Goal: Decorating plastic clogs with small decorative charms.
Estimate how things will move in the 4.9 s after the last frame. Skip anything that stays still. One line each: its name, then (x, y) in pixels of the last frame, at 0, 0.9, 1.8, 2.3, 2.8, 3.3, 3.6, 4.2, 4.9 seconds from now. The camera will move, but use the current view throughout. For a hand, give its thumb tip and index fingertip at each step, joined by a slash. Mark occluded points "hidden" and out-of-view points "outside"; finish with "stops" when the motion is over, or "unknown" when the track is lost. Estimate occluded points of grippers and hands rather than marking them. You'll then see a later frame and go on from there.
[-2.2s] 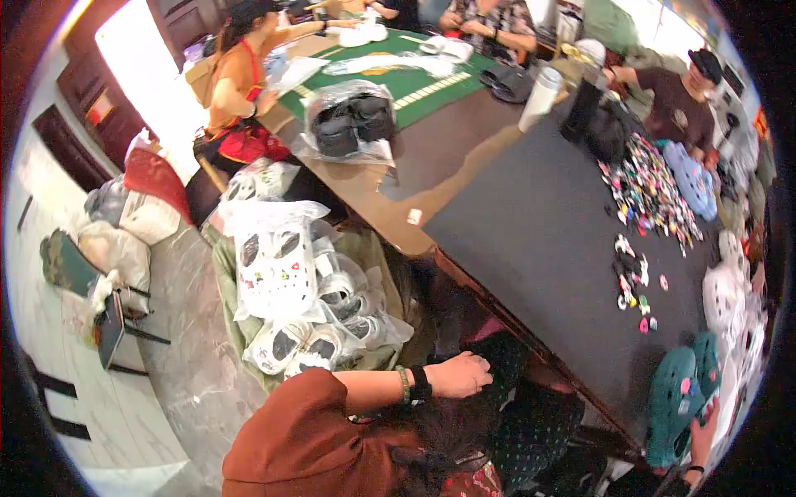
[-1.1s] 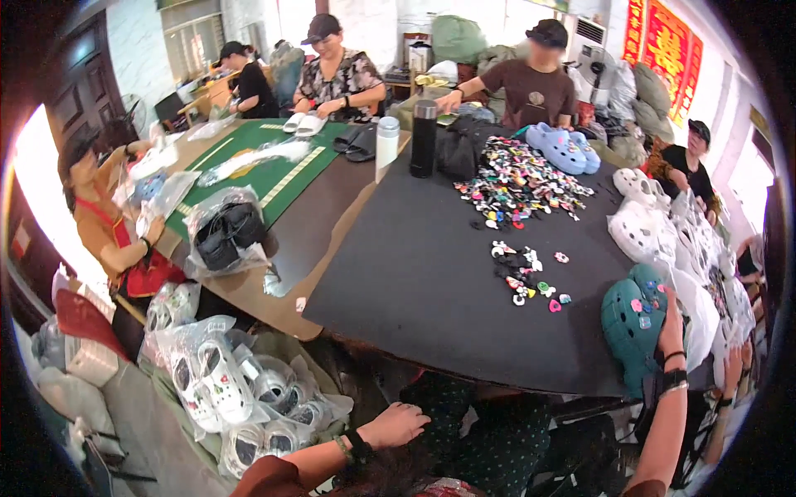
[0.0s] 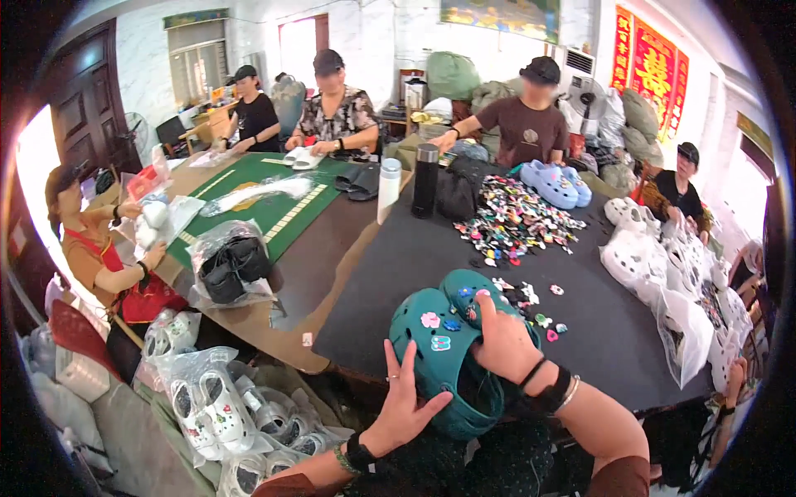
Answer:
teal clog with bird charm: (442, 360) (421, 360) (427, 291) stops
teal clog with blue flower charm: (483, 307) (485, 334) (436, 352) (457, 354) (444, 354) (442, 353) (444, 354) (440, 354) (436, 358)
white rounded charm: hidden hidden hidden hidden (515, 329) (514, 329) (526, 333) (494, 363) (486, 370)
left hand: (451, 396)/(408, 344) (414, 383)/(390, 331) (403, 287)/(427, 262) (442, 340)/(433, 331) (458, 337)/(449, 326) (455, 335)/(447, 326) (458, 338)/(449, 329) (456, 337)/(449, 326) (455, 353)/(447, 342)
right hand: (477, 343)/(485, 295) (509, 365)/(523, 351) (378, 412)/(395, 382) (444, 449)/(441, 434) (510, 345)/(522, 327) (504, 338)/(522, 328) (520, 337)/(525, 329) (491, 369)/(492, 362) (483, 371)/(488, 328)

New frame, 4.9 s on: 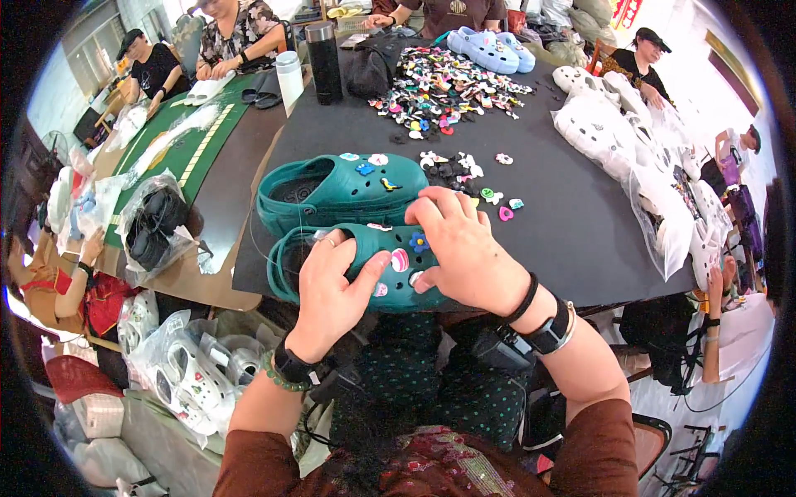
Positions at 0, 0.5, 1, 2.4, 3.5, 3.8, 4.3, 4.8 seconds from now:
teal clog with bird charm: (342, 189) (342, 189) (342, 189) (342, 189) (360, 175) (351, 171) stops
teal clog with blue flower charm: (367, 266) (364, 271) (366, 261) (360, 249) stops
white rounded charm: (417, 281) (411, 279) (387, 262) stops
small white and dark patterned charm: hidden hidden hidden (468, 180) (477, 166) (394, 181) (387, 191) (386, 185)
left hand: (382, 258)/(371, 246) (391, 273)/(375, 263) (356, 213)/(323, 184) (333, 185)/(334, 168) (339, 182)/(337, 167) (342, 184)/(342, 168) (348, 183)/(347, 165) (349, 186)/(350, 165)
right hand: (425, 274)/(417, 219) (419, 288)/(405, 221) (415, 311)/(429, 224) (461, 192)/(476, 186) (480, 166)/(473, 156) (396, 180)/(394, 170) (384, 187)/(386, 180) (386, 188)/(384, 165)

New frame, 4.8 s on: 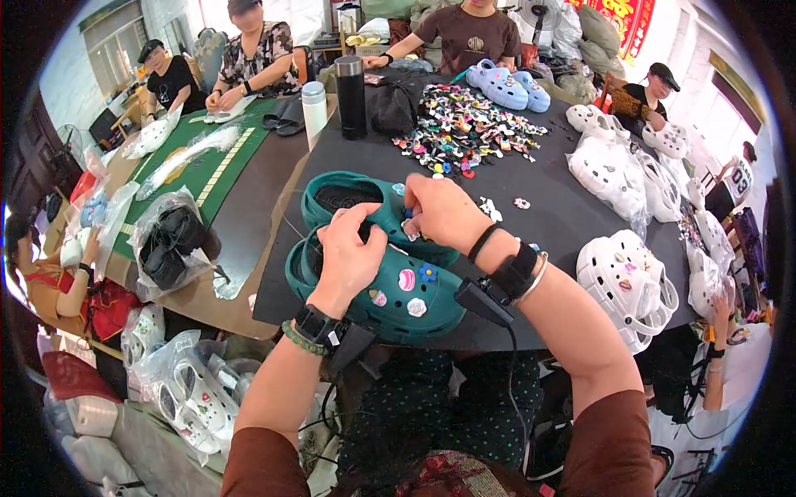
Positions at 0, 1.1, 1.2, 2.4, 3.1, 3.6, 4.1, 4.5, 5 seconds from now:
teal clog with bird charm: (371, 207) (369, 203) (367, 202) (360, 187) (359, 192) (363, 186) (354, 191) stops
small white and dark patterned charm: (412, 229) (405, 240) (403, 240) (396, 210) (396, 220) (395, 197) (390, 201) (390, 195) (382, 200)
left hand: (377, 228)/(378, 207) (388, 216)/(370, 226) (383, 213)/(372, 223) (379, 197)/(376, 223) (381, 216)/(367, 228) (383, 208)/(362, 203) (384, 211)/(370, 208) (397, 203)/(385, 189) (381, 203)/(371, 200)
right hand: (412, 231)/(410, 208) (405, 242)/(415, 237) (405, 239)/(415, 236) (403, 207)/(441, 153) (397, 219)/(429, 162) (394, 199)/(421, 156) (390, 202)/(416, 155) (389, 199)/(415, 158) (384, 203)/(412, 159)

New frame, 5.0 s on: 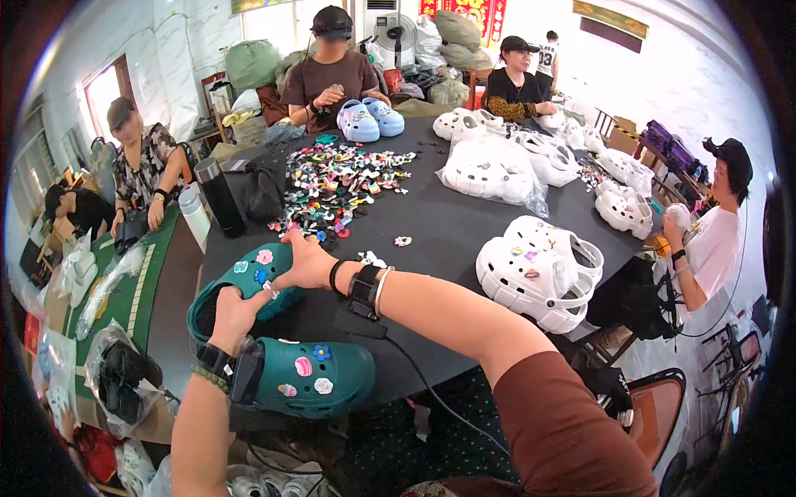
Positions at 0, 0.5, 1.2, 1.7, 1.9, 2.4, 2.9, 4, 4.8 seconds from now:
teal clog with bird charm: (245, 285) (241, 286) (244, 285) (252, 280) (261, 274) (256, 300) (248, 308) (144, 297) (150, 295)
teal clog with blue flower charm: (298, 376) (298, 376) (298, 376) (298, 376) (298, 376) (298, 376) (298, 376) (163, 312) (173, 266)
left hand: (270, 294)/(262, 293) (266, 295)/(263, 285) (270, 299)/(264, 284) (254, 288)/(250, 281) (257, 279)/(252, 274) (249, 294)/(236, 318) (246, 364)/(230, 329) (141, 329)/(131, 335) (213, 332)/(199, 310)
right hand: (273, 292)/(287, 239) (270, 295)/(285, 243) (272, 296)/(283, 242) (316, 284)/(319, 259) (385, 311)/(385, 296) (421, 324)/(418, 315) (424, 320)/(422, 312) (436, 323)/(432, 315) (428, 331)/(424, 322)

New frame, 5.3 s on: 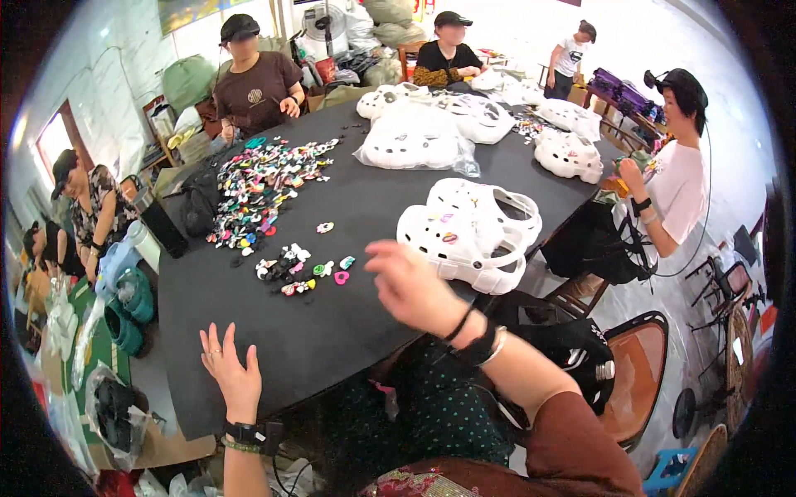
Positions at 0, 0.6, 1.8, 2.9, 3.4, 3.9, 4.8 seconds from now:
white clog with pastel charms: (458, 247) (453, 248) (255, 336) (224, 356) (206, 315) (196, 319) (210, 308)
white clog with balloon charm: (485, 209) (472, 206) (262, 267) (268, 334) (237, 364) stops
left hand: (248, 348)/(230, 327) (254, 349)/(240, 335) (241, 380)/(206, 346) (222, 399)/(194, 359) (160, 355)/(171, 317) (188, 338)/(168, 324) (205, 323)/(193, 331)
right hand: (383, 282)/(373, 267) (483, 219)/(472, 176) (269, 288)/(254, 243) (296, 344)/(316, 342) (250, 446)/(248, 407) (270, 447)/(251, 409) (308, 359)/(303, 353)

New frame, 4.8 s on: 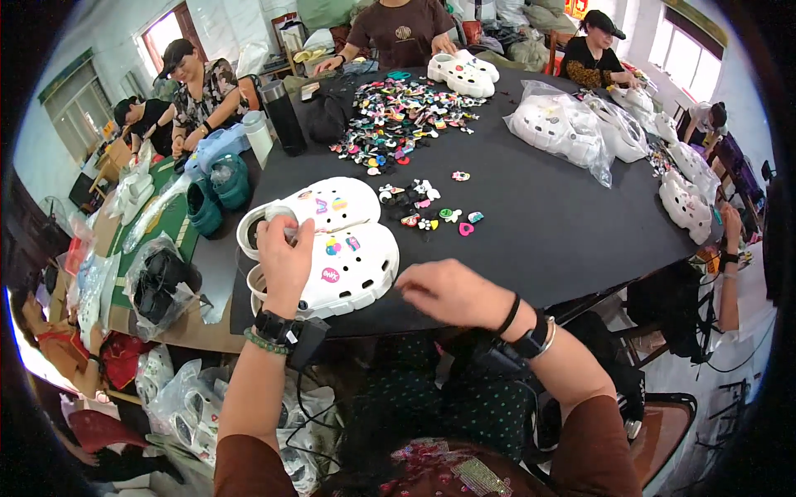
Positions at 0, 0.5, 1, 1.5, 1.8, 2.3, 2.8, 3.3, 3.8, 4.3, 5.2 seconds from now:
small multicolored charm: hidden hidden hidden (419, 191) (421, 170) (339, 209) (355, 200) (350, 205) (352, 208) (347, 204) (356, 208)
left hand: (310, 226)/(292, 229) (306, 223)/(293, 233) (306, 227)/(293, 237) (309, 224)/(295, 233) (312, 222)/(299, 232) (312, 222)/(304, 216) stops
right hand: (410, 296)/(405, 288) (441, 211)/(439, 213) (392, 196)/(383, 188) (422, 190)/(422, 179) (423, 172)/(423, 167) (342, 210)/(343, 203) (363, 200)/(363, 192) (355, 211)/(356, 203) (355, 213)/(330, 169) (348, 201)/(349, 179) (358, 201)/(353, 168)

